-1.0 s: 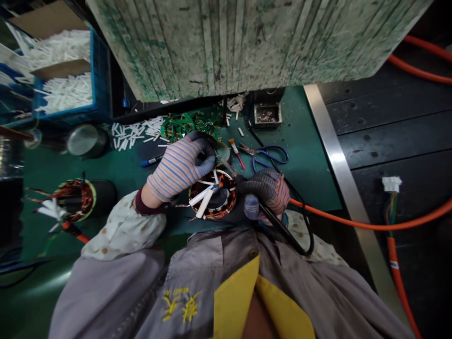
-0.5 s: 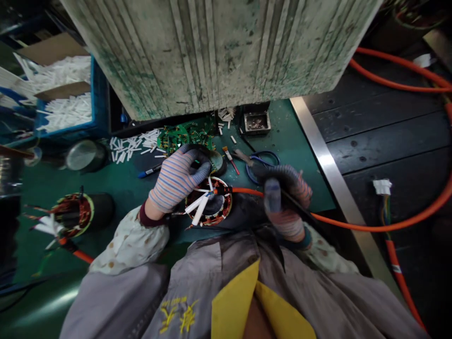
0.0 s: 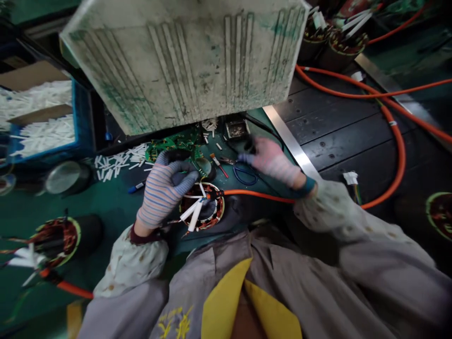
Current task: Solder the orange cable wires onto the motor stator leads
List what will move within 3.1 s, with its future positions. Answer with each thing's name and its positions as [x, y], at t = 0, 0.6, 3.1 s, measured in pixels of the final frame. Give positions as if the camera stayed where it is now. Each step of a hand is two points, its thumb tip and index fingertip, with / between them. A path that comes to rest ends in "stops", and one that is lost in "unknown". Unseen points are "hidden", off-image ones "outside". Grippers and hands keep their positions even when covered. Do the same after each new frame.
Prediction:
black soldering iron: [250, 143] [233, 130] [233, 130]
motor stator with orange cable: [202, 207] [200, 206] [342, 130]
blue-handled scissors: [239, 169] [222, 181] [240, 165]
left hand: [195, 171]/[191, 173] [197, 175]/[192, 177] [198, 166]/[202, 164]
right hand: [238, 152]/[236, 140] [224, 190]/[217, 172] [268, 164]/[262, 155]

